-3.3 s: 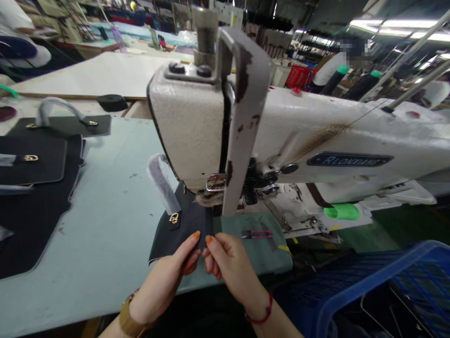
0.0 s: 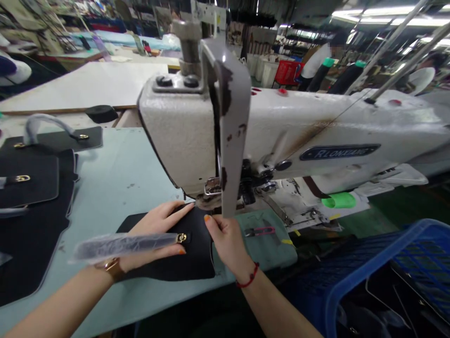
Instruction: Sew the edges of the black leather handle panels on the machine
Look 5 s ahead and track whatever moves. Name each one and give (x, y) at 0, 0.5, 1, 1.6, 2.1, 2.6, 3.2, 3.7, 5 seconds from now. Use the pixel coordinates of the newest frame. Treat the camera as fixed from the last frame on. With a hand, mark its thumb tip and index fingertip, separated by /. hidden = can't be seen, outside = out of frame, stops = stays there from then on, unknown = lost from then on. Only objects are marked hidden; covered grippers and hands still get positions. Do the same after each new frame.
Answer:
black leather panel with wrapped handle: (165, 250) (162, 242) (149, 249) (146, 248) (151, 236) (144, 231) (144, 235) (152, 231) (139, 228)
left hand: (187, 247)/(194, 205) (190, 248)/(184, 212) (180, 250)/(184, 235) (180, 250)/(184, 236) (180, 232)/(182, 219) (173, 230)/(183, 220) (179, 221)/(185, 213) (183, 204)/(175, 209) (203, 212)/(198, 228)
right hand: (207, 216)/(216, 235) (211, 217)/(220, 232) (213, 224)/(222, 242) (213, 222)/(224, 240) (209, 209)/(214, 230) (214, 235)/(213, 255) (211, 229)/(214, 254) (208, 214)/(210, 236) (212, 252)/(209, 265)

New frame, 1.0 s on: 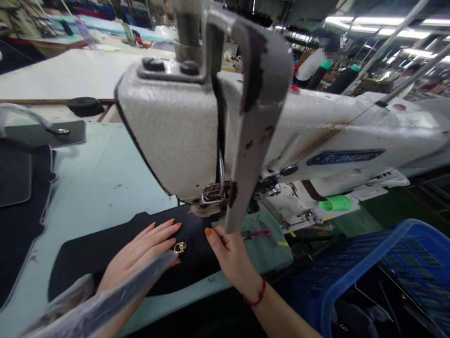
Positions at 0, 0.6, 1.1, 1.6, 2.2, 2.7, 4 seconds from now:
black leather panel with wrapped handle: (137, 258) (133, 258) (139, 244) (131, 239) (131, 244) (141, 239) (126, 235)
left hand: (172, 258)/(176, 241) (172, 258)/(176, 242) (172, 238)/(174, 224) (164, 236)/(176, 225) (171, 227)/(178, 218) (176, 207)/(167, 213) (198, 216)/(192, 233)
right hand: (208, 229)/(218, 248) (208, 227)/(220, 246) (204, 213)/(209, 236) (209, 240)/(208, 261) (207, 235)/(209, 261) (203, 218)/(205, 242) (207, 257)/(203, 271)

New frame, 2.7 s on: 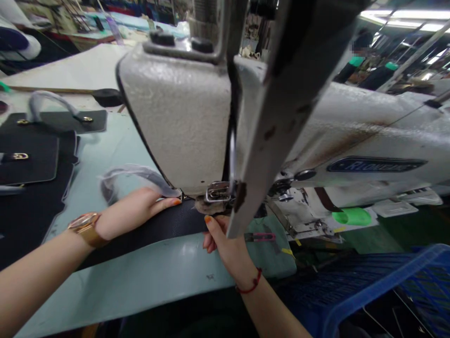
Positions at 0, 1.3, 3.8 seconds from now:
black leather panel with wrapped handle: (144, 228) (131, 223) (180, 292)
left hand: (180, 201)/(172, 206) (201, 212)/(194, 228) (206, 201)/(204, 186)
right hand: (206, 215)/(206, 239) (207, 254)/(201, 268) (202, 220)/(211, 239)

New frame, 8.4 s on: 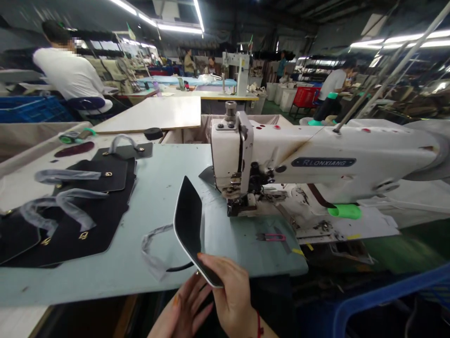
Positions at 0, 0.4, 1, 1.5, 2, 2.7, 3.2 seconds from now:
black leather panel with wrapped handle: (191, 228) (187, 223) (209, 204) (209, 207) (209, 204) (206, 202) (204, 201)
left hand: (176, 290)/(199, 274) (201, 239)/(201, 235) (218, 194)/(216, 193) (217, 195)/(218, 194) (218, 204)/(217, 204) (217, 200)/(217, 200) (215, 197)/(216, 196)
right hand: (209, 283)/(199, 264) (224, 249)/(214, 267) (227, 209)/(221, 225) (227, 210)/(222, 224) (224, 212)/(223, 227) (225, 207)/(216, 222) (222, 207)/(212, 217)

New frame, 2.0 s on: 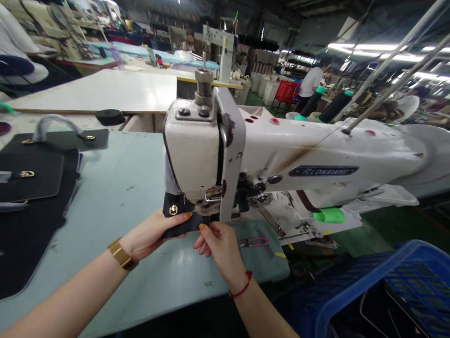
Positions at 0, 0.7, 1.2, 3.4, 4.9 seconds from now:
black leather panel with wrapped handle: (181, 214) (178, 211) (175, 209) (154, 244) (148, 237)
left hand: (192, 214)/(192, 212) (191, 208)/(193, 206) (189, 206)/(191, 202) (160, 142)/(166, 147) unknown
right hand: (201, 223)/(199, 242) (202, 216)/(190, 235) (198, 215)/(185, 229) (257, 249)/(247, 247) (209, 227)/(206, 242)

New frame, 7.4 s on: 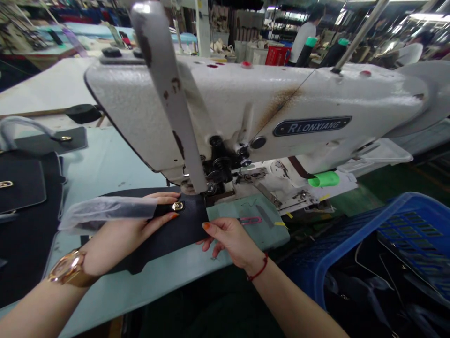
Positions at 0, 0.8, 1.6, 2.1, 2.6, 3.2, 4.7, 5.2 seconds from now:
black leather panel with wrapped handle: (144, 228) (141, 229) (144, 226) (143, 229) (156, 217) (149, 214) (143, 215) (149, 234)
left hand: (174, 216)/(176, 197) (174, 221)/(178, 199) (177, 209)/(177, 195) (174, 195)/(173, 200) (171, 199)/(163, 199) (196, 205)/(191, 226) (195, 195)/(194, 208) (196, 192)/(200, 205)
right hand: (202, 223)/(200, 236) (202, 225)/(205, 239) (202, 220)/(211, 235) (201, 208)/(209, 223) (199, 200)/(206, 216) (200, 201)/(206, 218) (208, 236)/(206, 250) (209, 235)/(209, 249)

